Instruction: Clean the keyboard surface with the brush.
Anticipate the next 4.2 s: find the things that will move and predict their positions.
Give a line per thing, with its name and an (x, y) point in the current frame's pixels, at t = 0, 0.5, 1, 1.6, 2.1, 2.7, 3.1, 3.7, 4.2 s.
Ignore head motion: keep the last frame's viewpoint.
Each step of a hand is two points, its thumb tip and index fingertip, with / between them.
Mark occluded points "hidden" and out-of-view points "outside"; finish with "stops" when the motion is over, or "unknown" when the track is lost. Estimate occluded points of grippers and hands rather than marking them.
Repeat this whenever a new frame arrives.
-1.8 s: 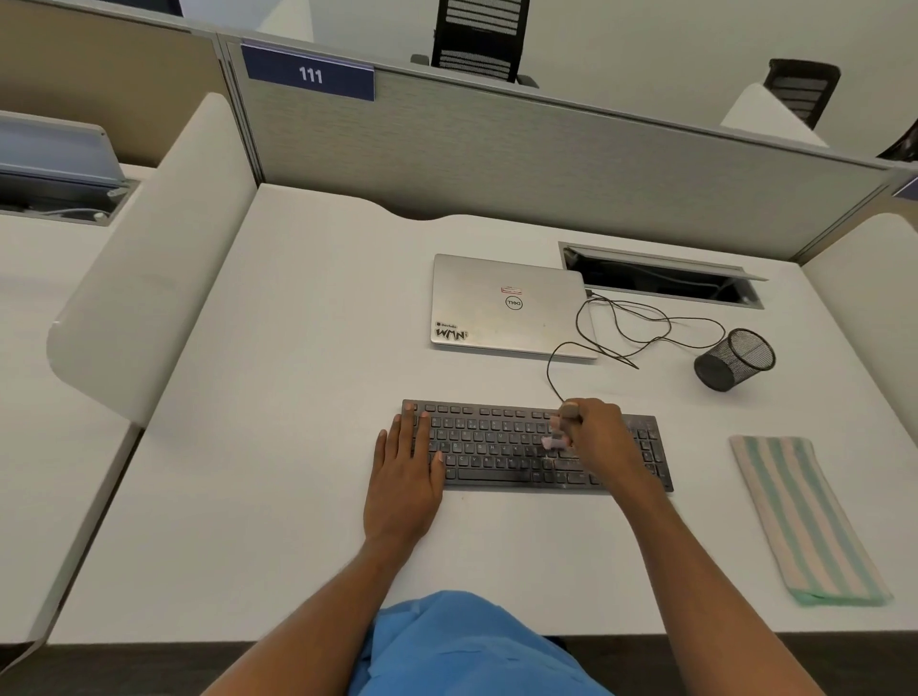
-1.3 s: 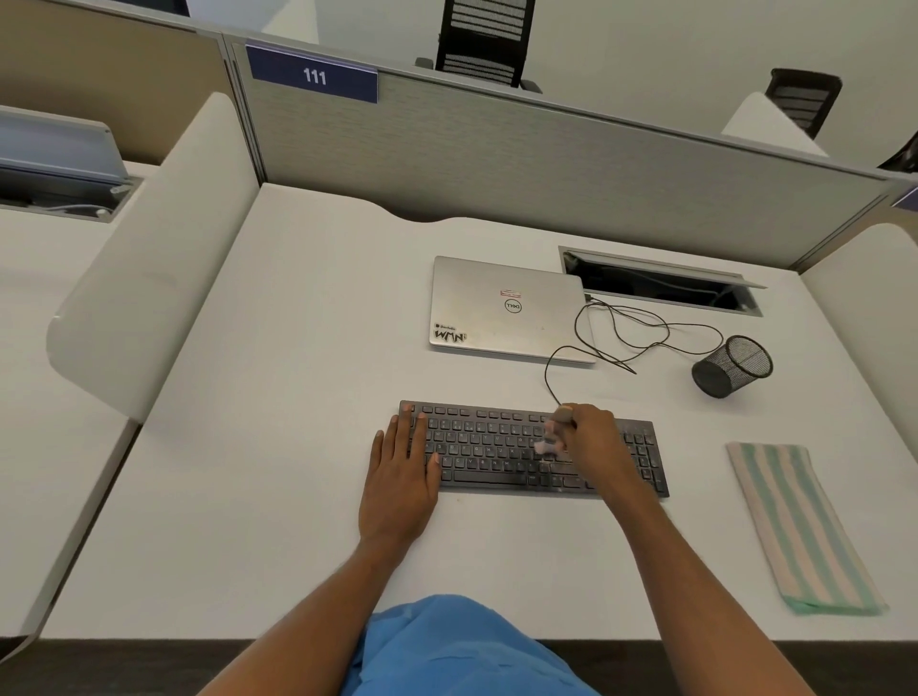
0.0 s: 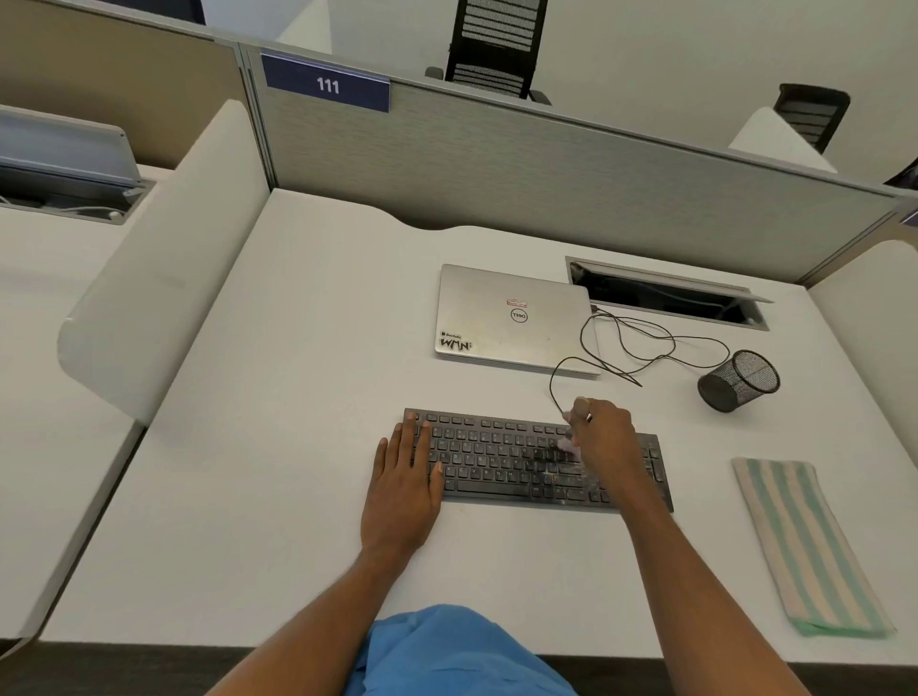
small wooden-handled brush with pink bristles: (572, 432) (569, 444) (567, 444) (576, 451) (563, 455) (551, 430) (556, 432) (566, 443) (536, 444)
right hand: (576, 420)/(579, 436) (575, 418)/(576, 450) (571, 426)/(573, 453) (579, 441)/(571, 453) (568, 448)/(582, 467) (556, 410)/(559, 436) (560, 410)/(560, 436) (575, 432)/(565, 442) (540, 434)/(533, 448)

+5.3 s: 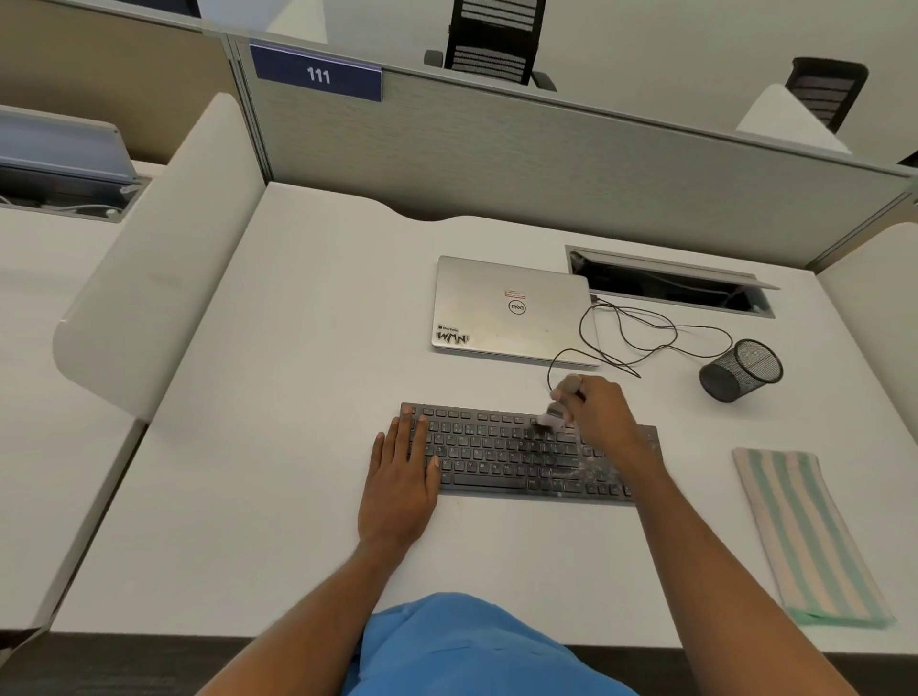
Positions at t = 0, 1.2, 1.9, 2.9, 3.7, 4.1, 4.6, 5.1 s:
small wooden-handled brush with pink bristles: (561, 405) (578, 400) (577, 395) (554, 428) (521, 445) (583, 447) (576, 459) (540, 461)
right hand: (564, 402)/(564, 416) (583, 384)/(581, 408) (582, 378)/(581, 399) (563, 419)/(558, 433) (533, 439)/(528, 454) (586, 433)/(575, 445) (576, 444)/(566, 457) (545, 447)/(535, 466)

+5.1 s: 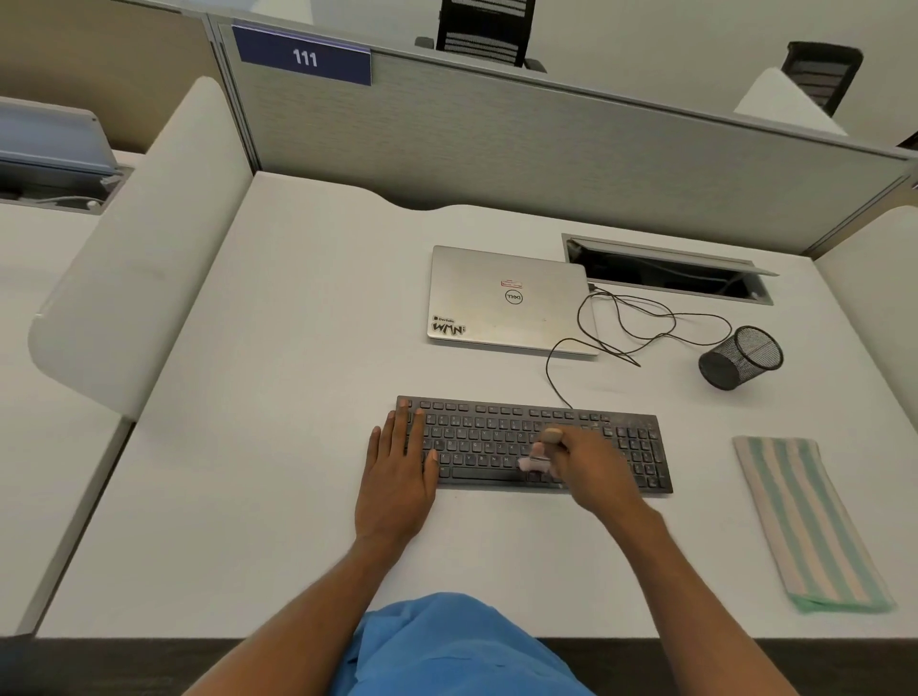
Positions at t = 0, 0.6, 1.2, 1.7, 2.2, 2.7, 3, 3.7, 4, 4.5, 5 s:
small wooden-handled brush with pink bristles: (541, 452) (566, 442) (578, 457) (524, 443) (570, 417) (577, 422) (563, 416) (566, 407) (593, 424) (541, 431) (521, 437)
right hand: (546, 438)/(536, 458) (572, 426)/(570, 454) (583, 431)/(586, 465) (532, 434)/(534, 446) (573, 396)/(581, 421) (580, 397)/(585, 419) (566, 396)/(569, 423) (571, 397)/(572, 417) (589, 416)/(599, 428) (556, 427)/(557, 444) (534, 430)/(534, 449)

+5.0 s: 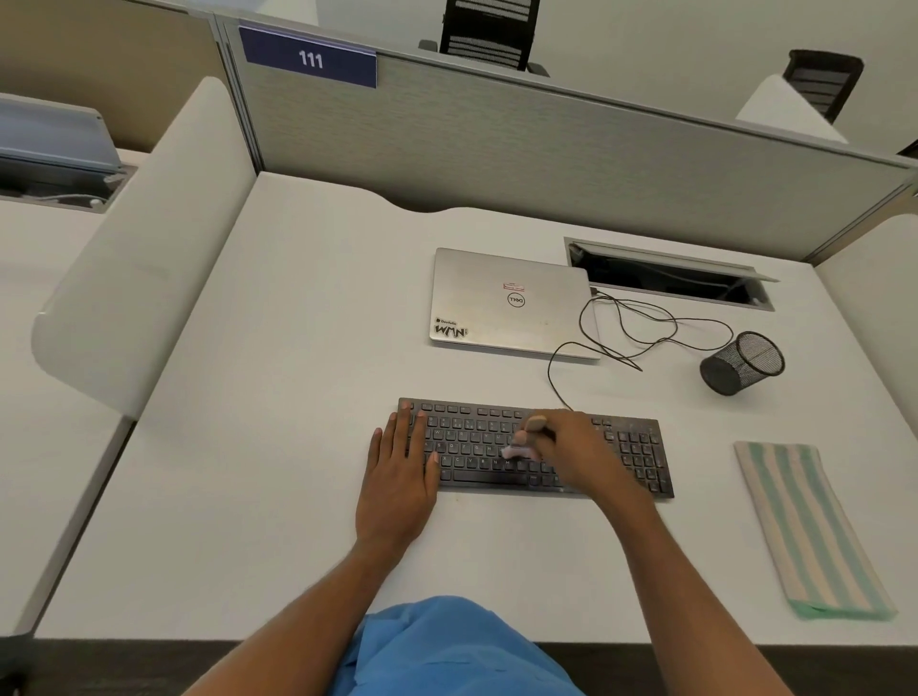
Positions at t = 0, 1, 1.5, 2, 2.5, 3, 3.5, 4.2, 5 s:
small wooden-handled brush with pink bristles: (524, 441) (588, 449) (537, 459) (543, 459) (579, 460) (576, 454) (595, 461) (590, 467) (576, 462)
right hand: (536, 434)/(536, 453) (599, 437)/(586, 451) (554, 447)/(551, 468) (550, 451)/(547, 471) (585, 445)/(581, 472) (586, 442)/(578, 471) (602, 453)/(592, 479) (598, 451)/(593, 484) (593, 460)/(580, 470)

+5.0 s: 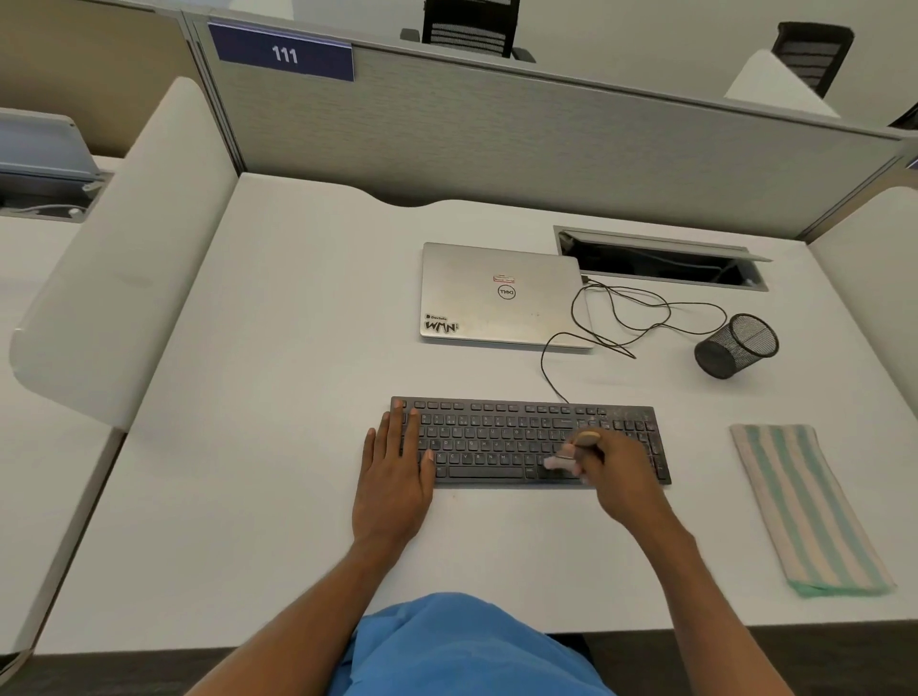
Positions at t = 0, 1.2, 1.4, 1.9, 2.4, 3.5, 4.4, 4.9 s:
small wooden-handled brush with pink bristles: (571, 453) (599, 464) (607, 457) (609, 452) (593, 399) (607, 470) (593, 400) (593, 395)
right hand: (587, 451)/(575, 461) (607, 450)/(602, 479) (617, 442)/(610, 472) (620, 427)/(620, 462) (607, 394)/(590, 402) (617, 451)/(616, 485) (603, 383)/(593, 402) (603, 380)/(594, 403)

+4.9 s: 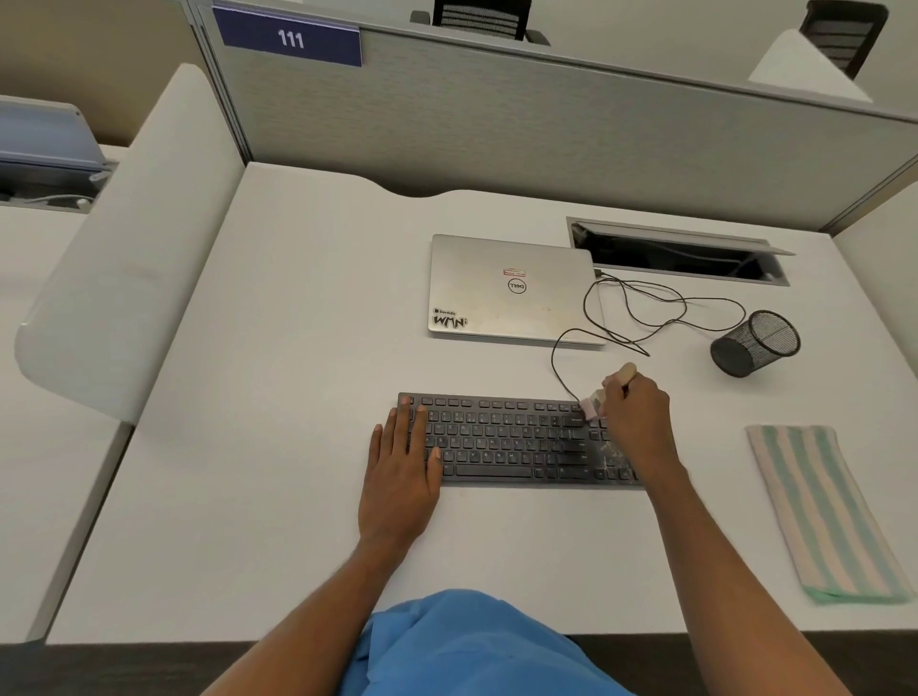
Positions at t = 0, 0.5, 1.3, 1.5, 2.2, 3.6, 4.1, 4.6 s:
small wooden-handled brush with pink bristles: (605, 395) (608, 406) (611, 412) (611, 419) (620, 419) (654, 389) (642, 386) (631, 382)
left hand: (430, 451)/(415, 409) (430, 450)/(416, 408) (430, 450)/(417, 408) (430, 450)/(417, 408) (472, 464)/(461, 421) stops
right hand: (616, 380)/(606, 403) (620, 392)/(608, 407) (621, 404)/(615, 422) (617, 410)/(612, 427) (636, 412)/(624, 424) (654, 370)/(653, 395) (647, 365)/(648, 397) (634, 368)/(635, 398)

